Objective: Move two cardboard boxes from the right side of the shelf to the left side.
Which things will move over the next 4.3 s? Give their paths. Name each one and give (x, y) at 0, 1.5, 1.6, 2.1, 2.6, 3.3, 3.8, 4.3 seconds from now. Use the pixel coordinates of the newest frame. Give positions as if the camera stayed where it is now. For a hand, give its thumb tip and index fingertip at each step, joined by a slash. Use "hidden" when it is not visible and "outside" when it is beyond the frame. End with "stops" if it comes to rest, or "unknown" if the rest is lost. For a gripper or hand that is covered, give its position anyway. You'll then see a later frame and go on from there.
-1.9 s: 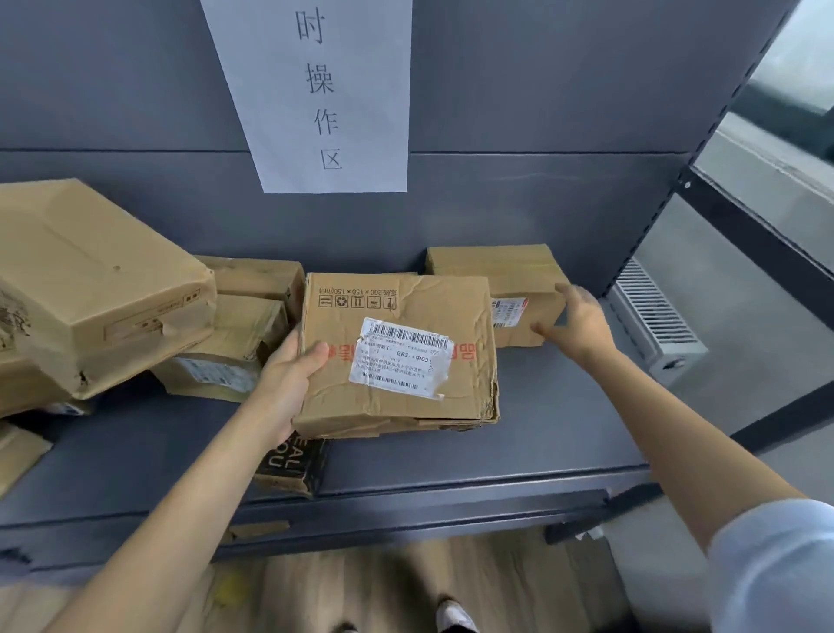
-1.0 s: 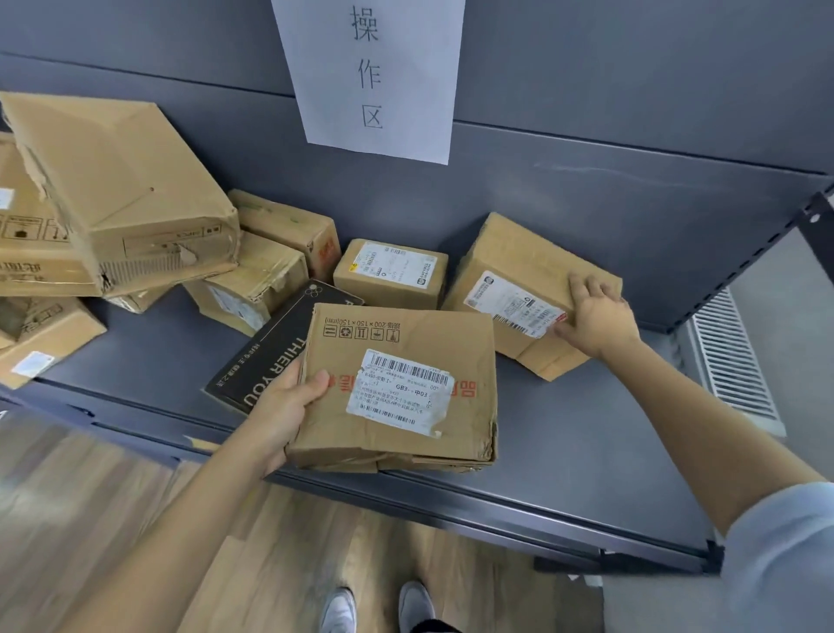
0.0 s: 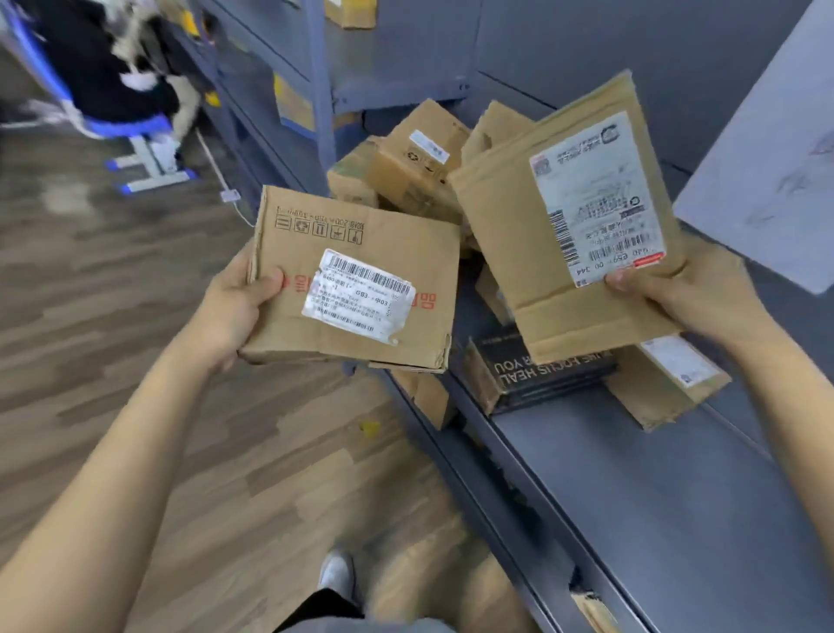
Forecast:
worn cardboard box with red print: (354, 281) (83, 178) (84, 174) (76, 114) (90, 4) outside outside outside
plain cardboard box with red-cornered label: (571, 222) (215, 173) (209, 167) (180, 114) (180, 20) outside outside outside
left hand: (281, 270)/(287, 235) (23, 177)/(20, 162) (24, 172)/(21, 158) (28, 112)/(29, 100) outside outside outside outside
right hand: (603, 276)/(617, 252) (222, 172)/(230, 169) (218, 168)/(223, 163) (177, 115)/(188, 117) (179, 31)/(182, 26) outside outside outside

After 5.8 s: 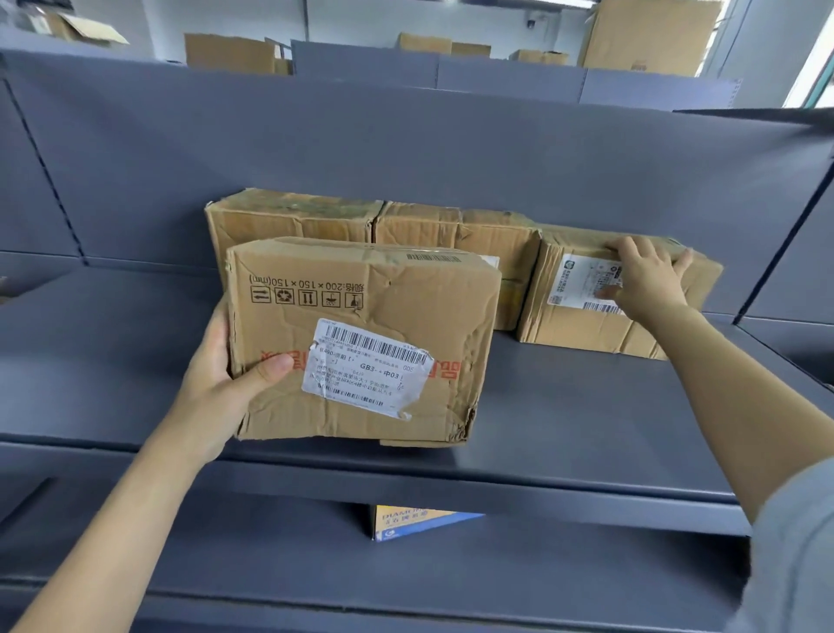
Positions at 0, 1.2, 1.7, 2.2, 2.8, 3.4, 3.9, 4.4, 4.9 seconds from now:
worn cardboard box with red print: (361, 342) (264, 107) (281, 133) (293, 138) (268, 136) (296, 139) (289, 138) stops
left hand: (305, 358)/(265, 289) (156, 123)/(104, 34) (223, 139)/(202, 90) (238, 145)/(236, 135) (212, 155)/(223, 162) (258, 222)/(246, 178) (249, 209)/(213, 161) (236, 265)/(197, 216) (593, 480)/(580, 374)
right hand: (612, 293)/(617, 253) (358, 97)/(401, 38) (333, 115)/(376, 81) (343, 137)/(377, 120) (328, 159)/(342, 158) (357, 171)/(367, 169) (350, 180)/(380, 171) (357, 260)/(405, 224) (706, 524)/(769, 432)

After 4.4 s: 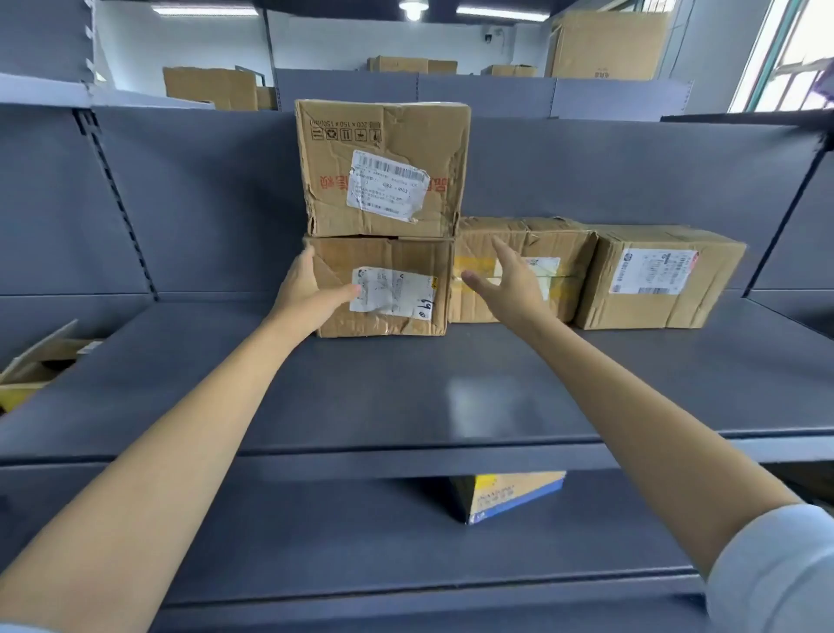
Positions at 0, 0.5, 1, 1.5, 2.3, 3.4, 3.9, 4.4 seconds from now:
left hand: (361, 283)/(312, 243) (720, 419)/(688, 340) outside outside outside outside outside outside
right hand: (464, 269)/(495, 234) (805, 444)/outside outside outside outside outside outside outside

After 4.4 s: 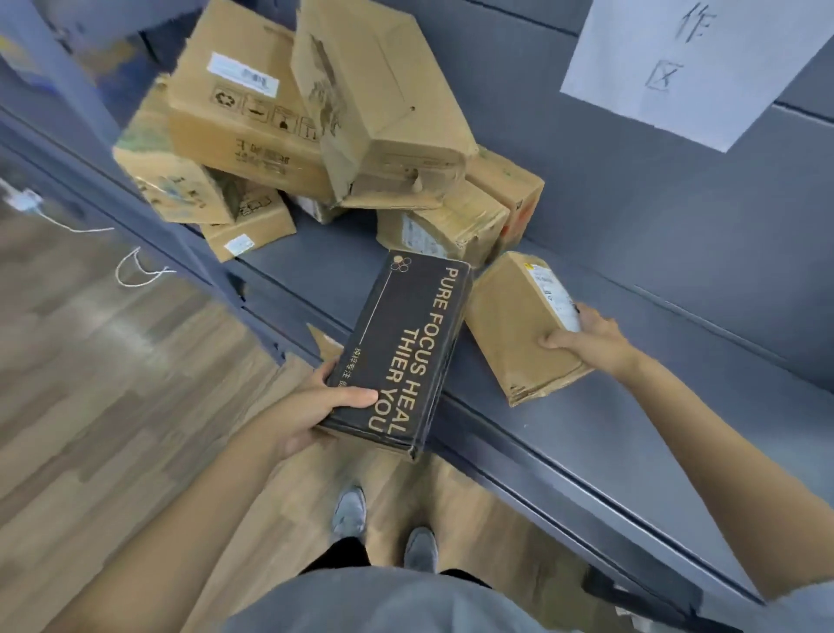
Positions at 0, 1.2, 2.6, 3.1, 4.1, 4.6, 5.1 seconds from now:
black box with gold lettering: (400, 348) outside outside outside outside outside outside
small cardboard box with yellow-cornered label: (528, 326) outside outside outside outside outside outside
left hand: (382, 408)/(370, 362) outside outside outside outside outside outside
right hand: (534, 339)/(558, 307) outside outside outside outside outside outside

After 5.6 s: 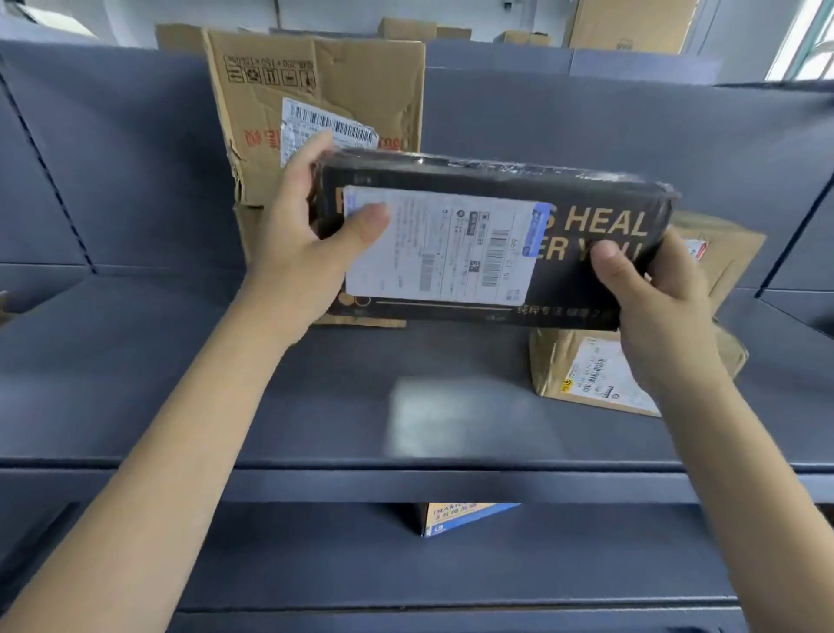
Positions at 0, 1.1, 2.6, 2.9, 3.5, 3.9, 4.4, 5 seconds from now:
black box with gold lettering: (489, 241) (517, 153) (490, 152) stops
small cardboard box with yellow-cornered label: (606, 369) (606, 369) (678, 328) (742, 250) (698, 192) (680, 185) (675, 182) (720, 186)
left hand: (403, 200)/(347, 137) (470, 142)/(463, 85) (638, 326)/(602, 237) (728, 235)/(654, 161) (683, 175)/(655, 143) (652, 183)/(631, 125) (634, 186)/(618, 123) (660, 265)/(677, 216)
right hand: (595, 243)/(599, 226) (572, 155)/(589, 136) (736, 338)/(760, 319) outside (758, 173)/(764, 174) (719, 169)/(720, 168) (703, 164)/(705, 174) (768, 259)/(787, 245)

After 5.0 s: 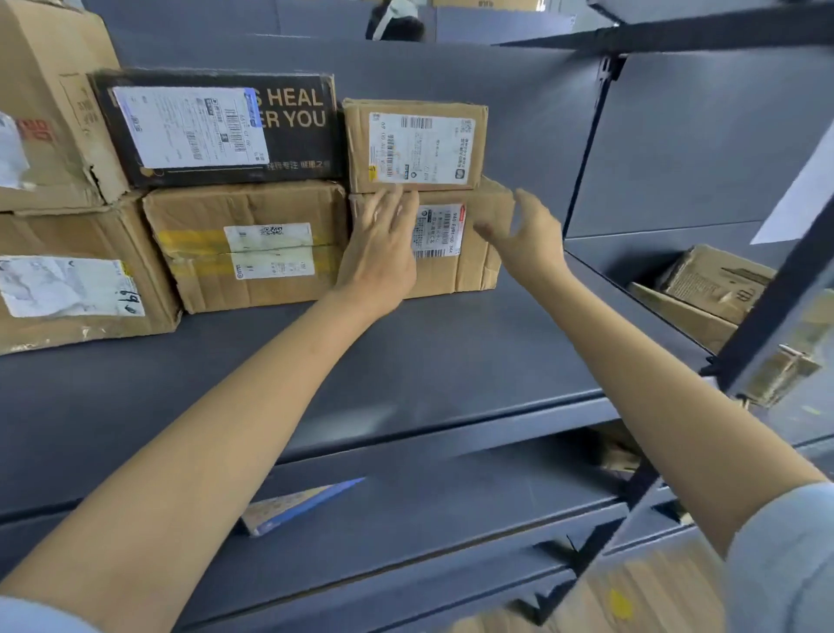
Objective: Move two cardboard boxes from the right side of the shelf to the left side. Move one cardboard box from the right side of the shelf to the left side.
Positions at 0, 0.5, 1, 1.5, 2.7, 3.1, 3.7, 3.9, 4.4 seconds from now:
large cardboard box with striped end: (730, 285) (730, 285) (730, 285) (730, 285) (736, 296) outside outside outside outside
left hand: (395, 235)/(405, 184) (600, 382)/(621, 305) outside outside (720, 287)/(692, 274) outside/(790, 220) outside outside outside
right hand: (489, 219)/(514, 201) (662, 386)/(731, 329) outside outside (826, 314)/(819, 297) outside outside outside outside

